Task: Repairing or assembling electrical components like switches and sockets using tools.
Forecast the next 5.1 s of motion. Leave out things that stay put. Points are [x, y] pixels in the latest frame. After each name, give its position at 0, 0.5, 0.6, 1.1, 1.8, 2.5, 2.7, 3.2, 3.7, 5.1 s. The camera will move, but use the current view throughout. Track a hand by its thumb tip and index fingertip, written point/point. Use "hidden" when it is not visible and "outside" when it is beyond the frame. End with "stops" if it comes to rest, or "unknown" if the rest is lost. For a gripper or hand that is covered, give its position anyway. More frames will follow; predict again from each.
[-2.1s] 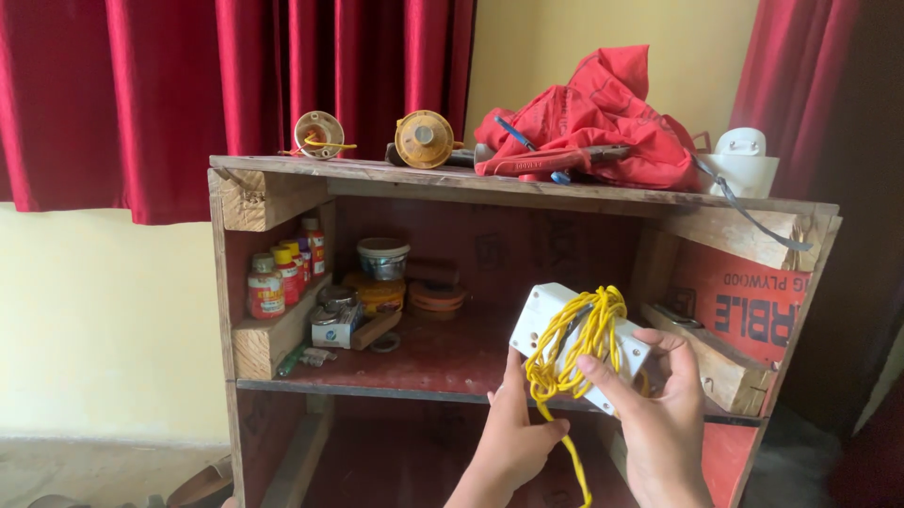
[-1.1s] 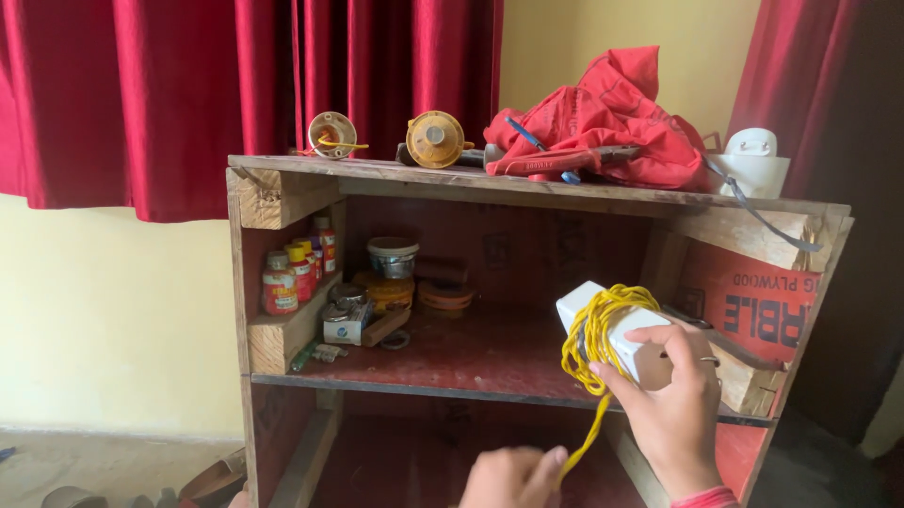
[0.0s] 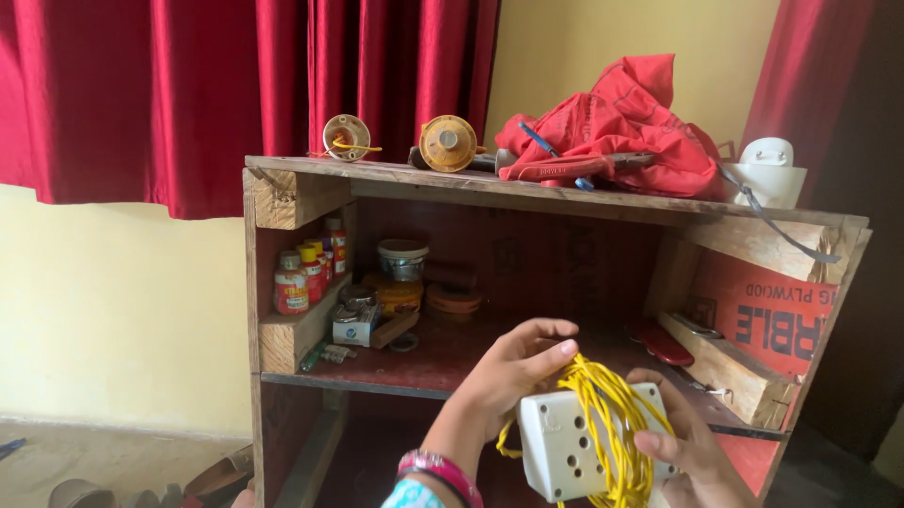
white socket box with yellow wire: [593, 439] [600, 358] [618, 355] [607, 369] [588, 433] [624, 355] [634, 369] [600, 414] [587, 421] [587, 408]
left hand: [576, 343]/[575, 336] [549, 414]/[584, 432] [585, 456]/[601, 467] [573, 412]/[546, 398] [598, 370]/[567, 352] [574, 443]/[593, 477] [590, 475]/[578, 471] [552, 377]/[527, 367] [550, 351]/[558, 365] [566, 338]/[533, 327]
right hand: [641, 432]/[627, 383] [641, 371]/[631, 348] [645, 365]/[646, 341] [609, 388]/[650, 351] [627, 431]/[623, 378] [648, 367]/[652, 347] [644, 378]/[689, 356] [614, 414]/[634, 372] [667, 416]/[620, 373] [609, 414]/[627, 361]

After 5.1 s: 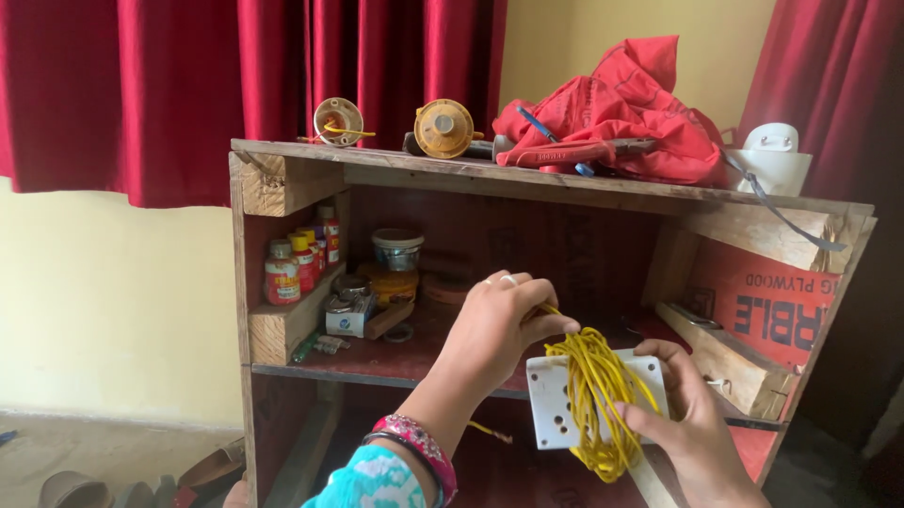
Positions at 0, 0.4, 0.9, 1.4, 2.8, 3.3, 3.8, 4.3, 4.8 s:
white socket box with yellow wire: [597, 402] [585, 427] [568, 387] [566, 351] [536, 332] [540, 326] [559, 315] [572, 306] [581, 297]
left hand: [578, 330]/[543, 319] [543, 328]/[551, 331] [516, 397]/[527, 389] [534, 401]/[537, 382] [520, 356]/[521, 307] [533, 361]/[507, 310] [541, 362]/[505, 312] [588, 356]/[554, 313] [582, 354]/[565, 312]
right hand: [619, 409]/[637, 355] [639, 419]/[624, 366] [606, 394]/[611, 365] [563, 381]/[609, 345] [550, 312]/[570, 296] [544, 329]/[552, 293] [555, 353]/[556, 304] [576, 338]/[571, 303] [605, 322]/[587, 289]

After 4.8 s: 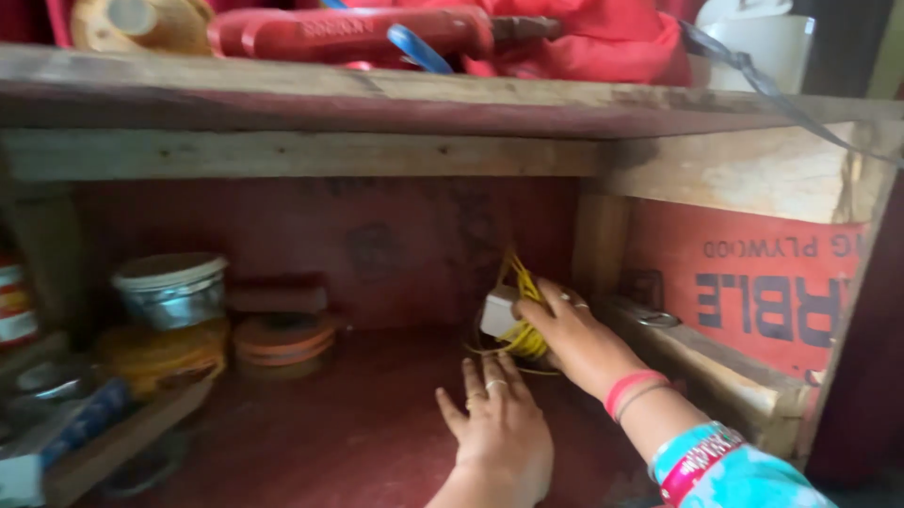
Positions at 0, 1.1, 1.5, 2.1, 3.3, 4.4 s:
white socket box with yellow wire: [516, 317] [517, 300] [514, 306] [518, 299] [529, 301] [519, 299]
left hand: [531, 418]/[495, 350] [531, 407]/[496, 352] [537, 393]/[503, 344] [539, 392]/[505, 338] [543, 388]/[507, 349] [688, 370]/[695, 225]
right hand: [557, 351]/[522, 304] [528, 325]/[516, 286] [520, 329]/[517, 271] [518, 325]/[515, 265] [559, 323]/[543, 261] [665, 268]/[665, 221]

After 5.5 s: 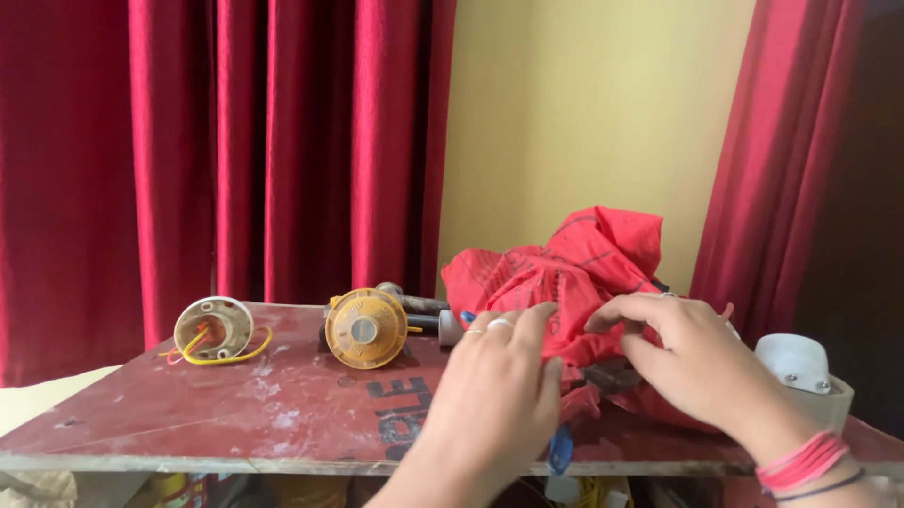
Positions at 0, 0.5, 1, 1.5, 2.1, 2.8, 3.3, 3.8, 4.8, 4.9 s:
red-handled pliers: [578, 399] [562, 389] [536, 385] [474, 319] [439, 301] [422, 304] [424, 314] [453, 321] [419, 311] [420, 311]
blue-handled wire cutter: [561, 446] [561, 446] [561, 446] [533, 401] [551, 387] [466, 300] [443, 333] [463, 334] [439, 338] [441, 338]
red tape roll: [518, 409] [518, 409] [518, 409] [518, 409] [518, 409] [518, 409] hidden hidden [527, 362] [535, 356]
left hand: [547, 365]/[541, 308] [573, 427]/[514, 365] [536, 429]/[475, 375] [484, 360]/[438, 336] [440, 323]/[419, 322] [442, 300]/[441, 346] [461, 310]/[458, 345] [480, 328]/[462, 335] [448, 308]/[444, 343] [448, 308]/[445, 343]
right hand: [624, 333]/[601, 316] [558, 359]/[546, 341] [590, 321]/[572, 313] [541, 320]/[529, 318] [555, 323]/[551, 314] [515, 324]/[503, 281] [456, 382]/[478, 296] [458, 392]/[448, 350] [527, 377]/[537, 360] [532, 366]/[536, 350]

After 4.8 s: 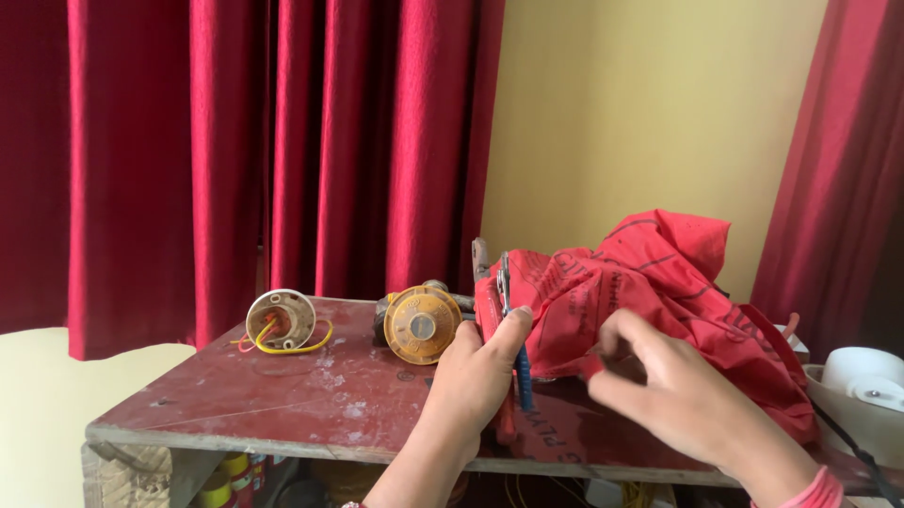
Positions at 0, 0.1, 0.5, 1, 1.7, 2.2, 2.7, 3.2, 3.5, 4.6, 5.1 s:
red-handled pliers: [489, 310] [490, 311] [537, 319] outside outside outside outside outside outside outside outside
blue-handled wire cutter: [516, 339] [517, 339] [560, 339] outside outside outside outside outside outside stops
red tape roll: [593, 367] [601, 362] [610, 364] hidden hidden outside outside hidden hidden outside hidden
left hand: [521, 310]/[510, 343] [522, 309]/[512, 344] [586, 344]/[560, 349] outside outside outside outside outside outside outside outside
right hand: [595, 382]/[604, 366] [600, 372]/[603, 355] [622, 356]/[593, 346] outside outside outside outside outside outside outside outside

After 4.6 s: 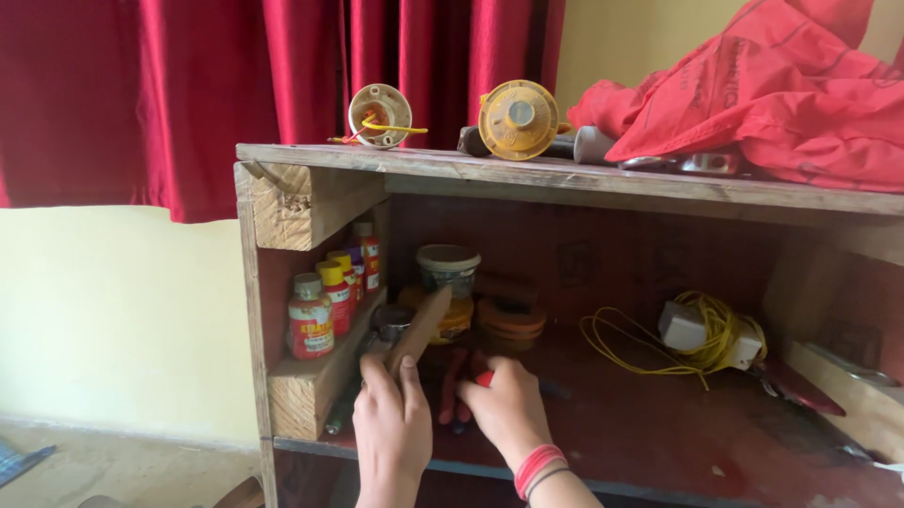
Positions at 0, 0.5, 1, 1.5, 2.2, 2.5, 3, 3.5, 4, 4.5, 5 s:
red-handled pliers: [456, 385] [467, 379] [467, 379] [467, 379] [467, 379] [467, 379] [467, 379] [467, 379] [467, 379] [467, 379] [460, 363]
blue-handled wire cutter: [460, 421] [460, 421] [460, 421] [460, 421] [460, 421] [460, 421] [460, 421] [460, 421] [460, 421] [460, 421] [526, 373]
red tape roll: [484, 378] hidden hidden hidden [858, 456] [891, 432] outside [797, 406] [803, 418] [832, 437] [832, 437]
pointed wooden stick: [417, 334] [447, 356] [449, 356] [547, 382] [791, 422] outside outside outside stops
left hand: [405, 359]/[392, 370] [436, 374]/[419, 375] [438, 371]/[420, 379] [567, 437]/[529, 420] [669, 424]/[653, 386] [678, 431]/[650, 375] [679, 436]/[645, 377] [676, 435]/[639, 376] [673, 436]/[635, 379] [532, 408]/[535, 366] [468, 380]/[436, 385]
right hand: [457, 377]/[456, 386] [535, 398]/[538, 376] [523, 389]/[524, 362] [553, 388]/[531, 390] [796, 435]/[823, 426] outside [891, 375]/outside [743, 403]/[792, 390] [789, 427]/[803, 421] [582, 404]/[583, 379] [557, 386]/[570, 385]

